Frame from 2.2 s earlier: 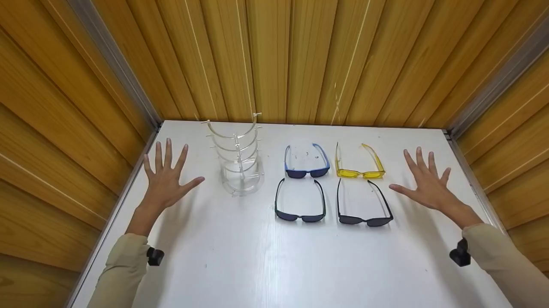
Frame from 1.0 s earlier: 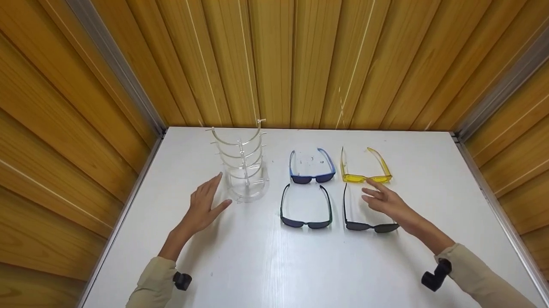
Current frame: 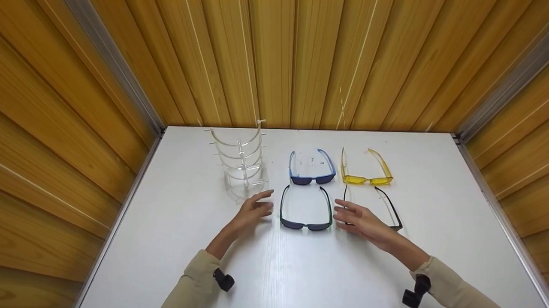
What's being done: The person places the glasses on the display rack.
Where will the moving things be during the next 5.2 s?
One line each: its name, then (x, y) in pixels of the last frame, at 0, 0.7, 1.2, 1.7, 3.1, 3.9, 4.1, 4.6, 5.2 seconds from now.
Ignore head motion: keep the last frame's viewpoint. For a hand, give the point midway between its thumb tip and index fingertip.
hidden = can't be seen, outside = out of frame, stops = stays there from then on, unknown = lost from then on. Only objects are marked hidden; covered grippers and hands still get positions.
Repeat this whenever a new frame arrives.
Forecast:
dark green sunglasses: (305, 225) (304, 226) (303, 230) (298, 228) (278, 225) (269, 221) (265, 220) (258, 214) (253, 204)
left hand: (276, 201) (286, 208) (282, 214) (277, 214) (255, 215) (245, 212) (241, 209) (234, 206) (230, 196)
right hand: (341, 209) (332, 216) (330, 222) (329, 220) (307, 214) (299, 206) (295, 205) (288, 200) (283, 193)

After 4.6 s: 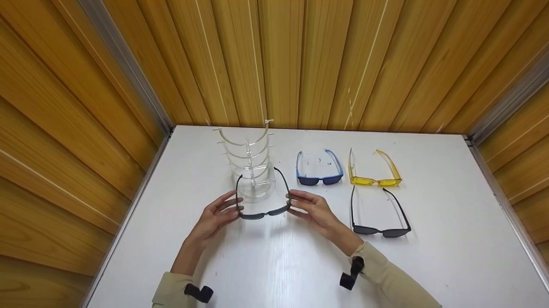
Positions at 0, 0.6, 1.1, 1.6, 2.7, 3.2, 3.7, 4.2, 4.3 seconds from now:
dark green sunglasses: (265, 213) (260, 203) (257, 193) (257, 184) (254, 181) stops
left hand: (241, 205) (237, 196) (234, 187) (235, 181) (232, 177) (233, 178) (226, 182) (223, 188) (226, 188)
right hand: (294, 200) (290, 193) (286, 181) (285, 175) (281, 174) (281, 176) (285, 174) (297, 177) (301, 179)

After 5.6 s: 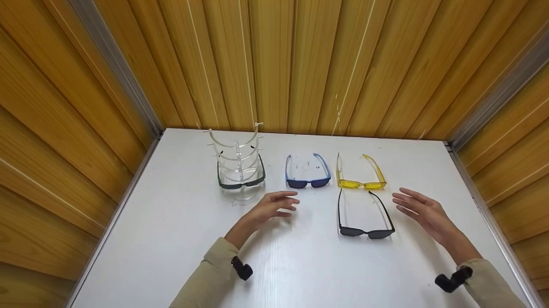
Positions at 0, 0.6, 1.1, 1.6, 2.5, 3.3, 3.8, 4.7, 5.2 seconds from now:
black sunglasses: (366, 232) (366, 232) (365, 232) (365, 235) (350, 236) (329, 237) (316, 237) (302, 230) (295, 231)

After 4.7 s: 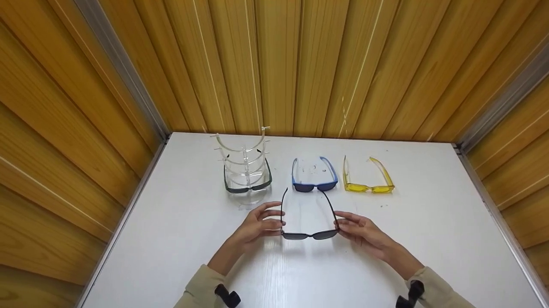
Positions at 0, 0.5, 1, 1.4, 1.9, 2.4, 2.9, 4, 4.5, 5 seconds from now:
black sunglasses: (310, 235) (303, 236) (296, 236) (292, 234) (287, 230) (284, 228) (277, 228) (262, 216) (256, 206) (253, 197)
left hand: (286, 217) (278, 218) (273, 219) (269, 219) (262, 215) (259, 214) (251, 215) (234, 205) (231, 198) (228, 191)
right hand: (343, 223) (336, 224) (328, 224) (324, 222) (318, 218) (314, 214) (307, 213) (293, 201) (287, 194) (284, 185)

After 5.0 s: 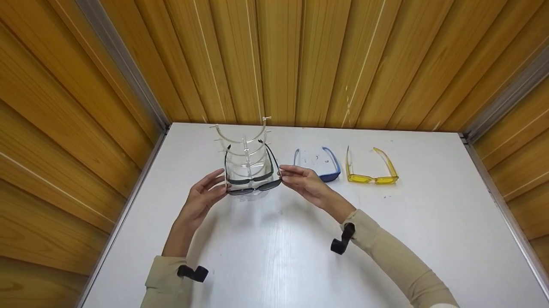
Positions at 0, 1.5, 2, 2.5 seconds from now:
black sunglasses: (255, 188) (248, 168) stops
left hand: (229, 183) (226, 165) (226, 167) (221, 169)
right hand: (286, 176) (279, 159) (279, 161) (286, 162)

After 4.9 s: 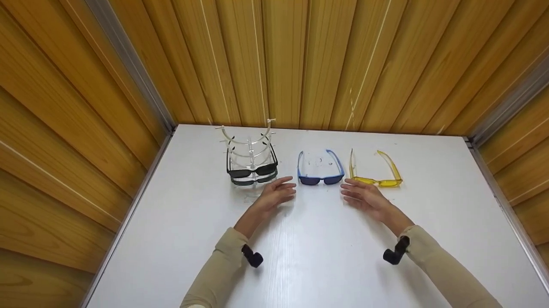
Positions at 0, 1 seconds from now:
left hand: (296, 187) (302, 178)

